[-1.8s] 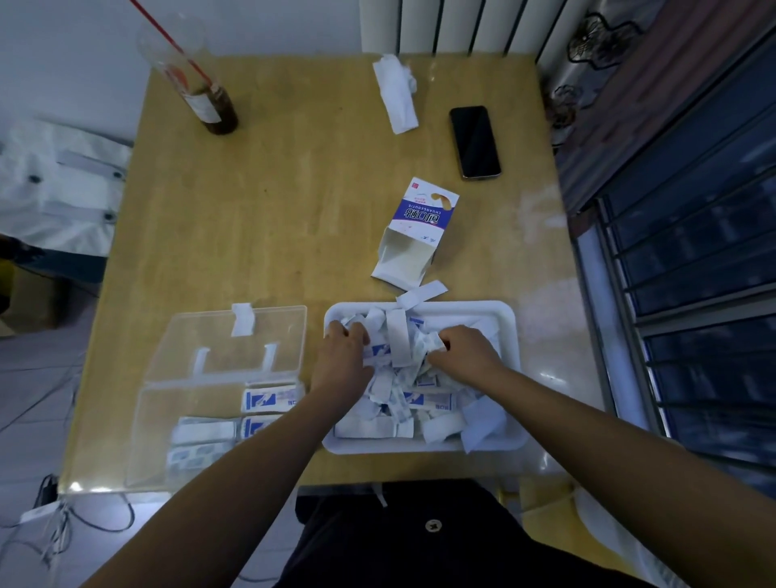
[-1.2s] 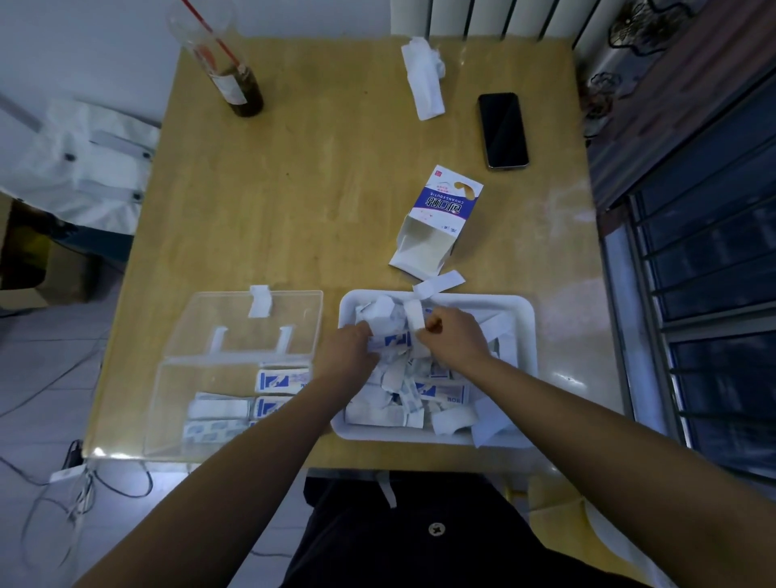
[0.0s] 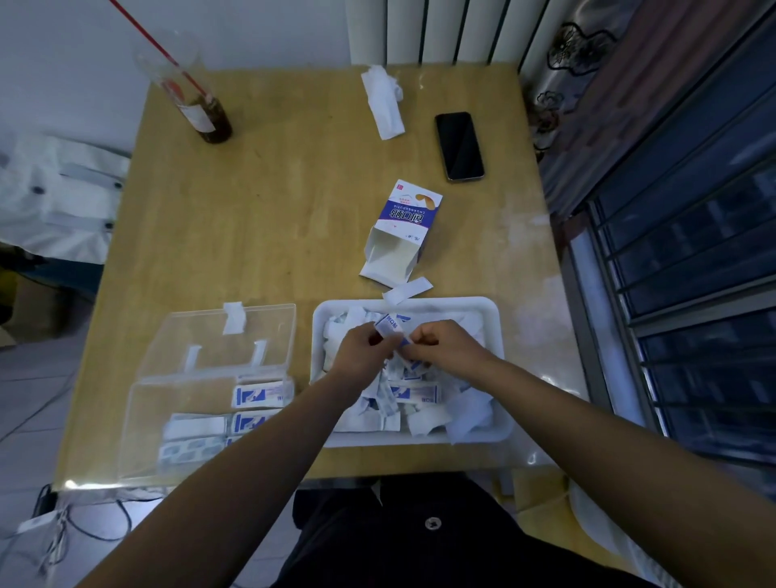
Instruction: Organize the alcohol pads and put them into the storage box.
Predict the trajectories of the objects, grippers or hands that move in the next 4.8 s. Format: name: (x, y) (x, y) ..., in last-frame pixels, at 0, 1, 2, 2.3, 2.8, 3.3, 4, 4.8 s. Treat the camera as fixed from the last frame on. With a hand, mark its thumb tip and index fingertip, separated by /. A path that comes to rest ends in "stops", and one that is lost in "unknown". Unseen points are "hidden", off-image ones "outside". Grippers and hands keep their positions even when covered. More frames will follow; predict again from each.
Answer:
first stack of blue-and-white alcohol pads: (390, 330) (365, 384) (371, 343) (368, 362) (373, 354) (352, 342) (236, 402) (260, 397)
left hand: (398, 334)/(395, 345) (364, 366)/(368, 364) (378, 353)/(376, 346) (355, 367)/(356, 352) (360, 357)/(358, 353) (336, 341)/(333, 352) (216, 406)/(224, 416) (243, 394)/(238, 403)
right hand: (398, 348)/(409, 355) (431, 365)/(440, 367) (396, 357)/(409, 363) (392, 355)/(391, 350) (389, 351)/(389, 353) (361, 345)/(359, 348) (281, 373)/(292, 361) (270, 391)/(287, 371)

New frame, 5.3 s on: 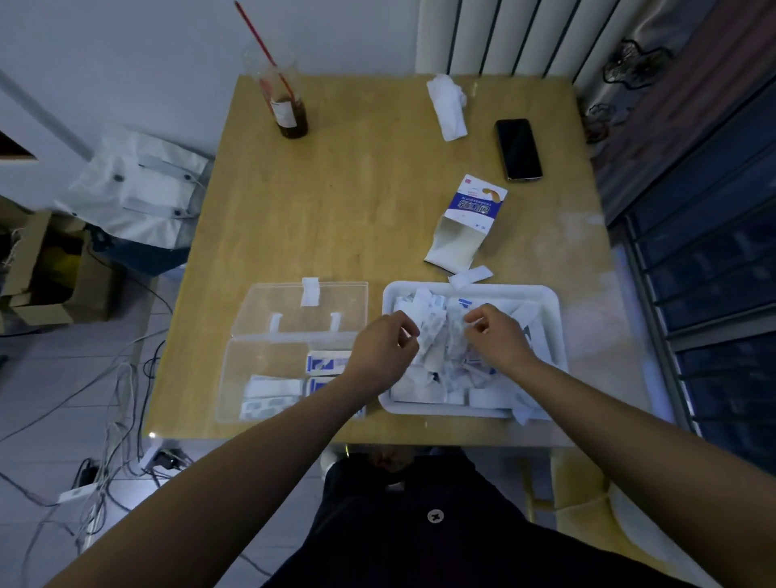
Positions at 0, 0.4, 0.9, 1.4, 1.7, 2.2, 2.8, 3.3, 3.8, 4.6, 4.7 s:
second stack of blue-and-white alcohol pads: hidden hidden hidden hidden hidden hidden hidden hidden (457, 325) (452, 334) (445, 335)
flat white packet: (470, 276) (471, 276) (476, 294) (493, 320) hidden hidden hidden hidden hidden hidden hidden
left hand: (412, 336)/(414, 332) (433, 324)/(426, 306) (432, 307)/(431, 301) (428, 325)/(423, 332) (430, 335)/(419, 321) (444, 332)/(449, 334) (459, 326)/(459, 329) (437, 329)/(436, 334) (432, 335)/(430, 338) (434, 326)/(428, 325) (447, 331)/(435, 341)
right hand: (467, 326)/(466, 323) (464, 314)/(457, 295) (482, 274)/(471, 263) (487, 326)/(495, 310) (479, 346)/(498, 336) (501, 320)/(515, 330) (478, 323)/(475, 314) (463, 315)/(467, 322) (460, 321)/(464, 318) (457, 328)/(460, 328) (454, 328)/(454, 329)

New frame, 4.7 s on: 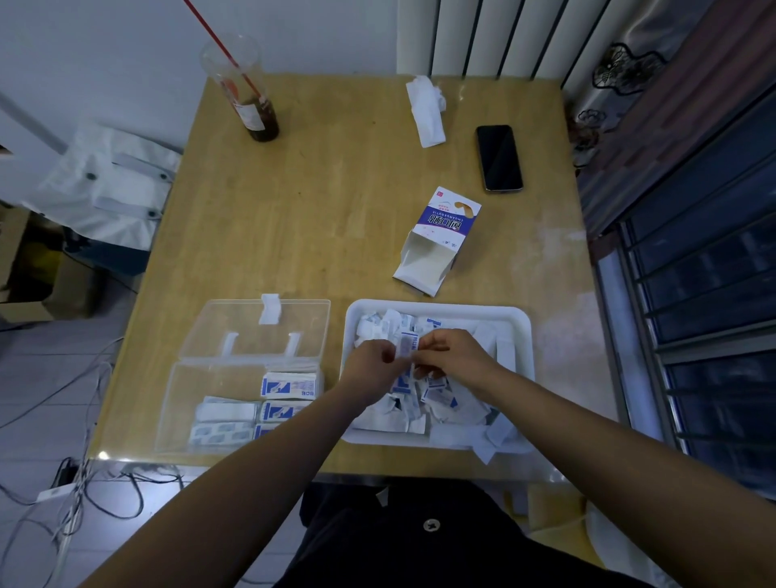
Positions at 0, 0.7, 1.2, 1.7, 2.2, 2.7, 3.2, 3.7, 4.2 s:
second stack of blue-and-white alcohol pads: (405, 361) (382, 363) (389, 349) (404, 368) (406, 357) (403, 353) (402, 360) (379, 356) (382, 358)
left hand: (408, 356)/(394, 368) (379, 356)/(382, 364) (388, 344)/(388, 353) (417, 368)/(420, 365) (419, 359)/(413, 371) (396, 348)/(401, 358) (397, 355)/(403, 360) (371, 357)/(380, 363) (373, 354)/(381, 359)
right hand: (415, 355)/(415, 355) (423, 344)/(449, 338) (437, 338)/(448, 335) (418, 341)/(422, 342) (422, 335)/(420, 337) (458, 325)/(459, 327) (422, 333)/(420, 336) (442, 350)/(449, 360) (411, 350)/(434, 329)

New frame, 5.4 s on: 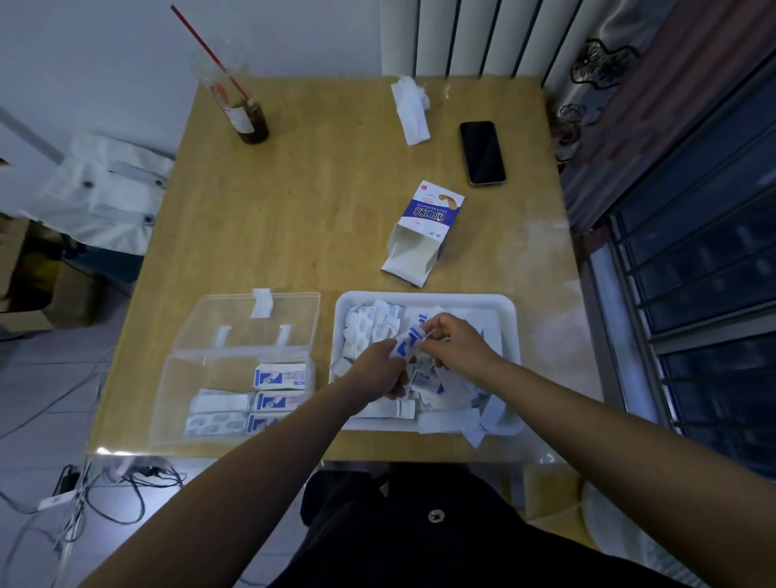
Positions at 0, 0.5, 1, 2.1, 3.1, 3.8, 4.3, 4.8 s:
second stack of blue-and-white alcohol pads: (405, 347) (380, 358) (388, 336) (393, 339) (368, 340) (373, 338) (370, 339) (386, 336)
left hand: (397, 363)/(409, 365) (372, 369)/(386, 369) (399, 338)/(395, 349) (399, 344)/(408, 344) (364, 349)/(379, 354) (371, 345)/(384, 351) (367, 347)/(382, 350) (375, 336)/(397, 342)
right hand: (423, 342)/(423, 333) (422, 362)/(430, 363) (418, 328)/(423, 329) (399, 325)/(404, 317) (422, 335)/(428, 336) (428, 347)/(410, 334) (417, 339)/(421, 337) (398, 327)/(404, 333)

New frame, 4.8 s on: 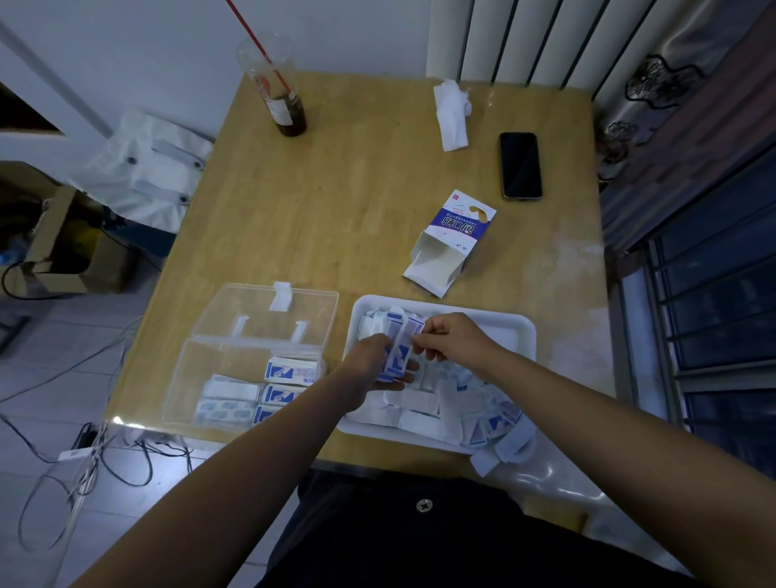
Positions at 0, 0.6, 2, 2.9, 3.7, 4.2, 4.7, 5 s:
second stack of blue-and-white alcohol pads: (399, 346) (410, 339) (282, 381) (292, 370) stops
third stack of blue-and-white alcohol pads: hidden hidden hidden hidden hidden hidden (439, 386) (449, 365)
left hand: (389, 344)/(409, 353) (395, 359)/(407, 354) (259, 378)/(261, 389) (277, 383)/(280, 375) (398, 392)/(406, 389) (442, 422)/(477, 400) (413, 386)/(430, 371) (412, 387)/(428, 373)
right hand: (412, 338)/(417, 345) (417, 321)/(420, 328) (311, 344)/(318, 340) (318, 365)/(322, 353) (493, 406)/(506, 408) (474, 439)/(480, 404) (439, 387)/(478, 409) (455, 381)/(467, 393)

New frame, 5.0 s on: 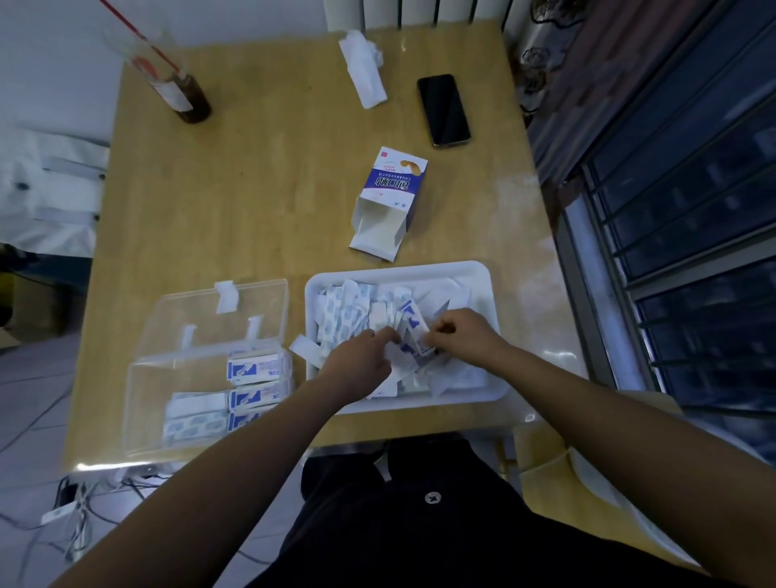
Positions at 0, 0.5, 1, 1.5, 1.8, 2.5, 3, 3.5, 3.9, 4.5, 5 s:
third stack of blue-and-white alcohol pads: (413, 325) (379, 307) (379, 326) (402, 320) (417, 324) (386, 317) (379, 311) (379, 298) (390, 272) (388, 282) (406, 284)
left hand: (383, 355)/(395, 337) (386, 315)/(402, 315) (384, 332)/(399, 339) (415, 330)/(409, 332) (432, 339)/(417, 343) (394, 319)/(393, 333) (387, 306)/(396, 329) (385, 290)/(397, 311) (405, 273)/(404, 282) (396, 291)/(404, 298) (420, 290)/(413, 300)
right hand: (422, 338)/(436, 347) (438, 318)/(444, 320) (437, 338)/(453, 336) (443, 324)/(447, 322) (444, 325)/(447, 322) (471, 274)/(448, 318) (444, 284)/(450, 263) (435, 257)/(441, 261) (433, 274)/(430, 279) (436, 287)/(439, 277) (421, 271)/(422, 277)

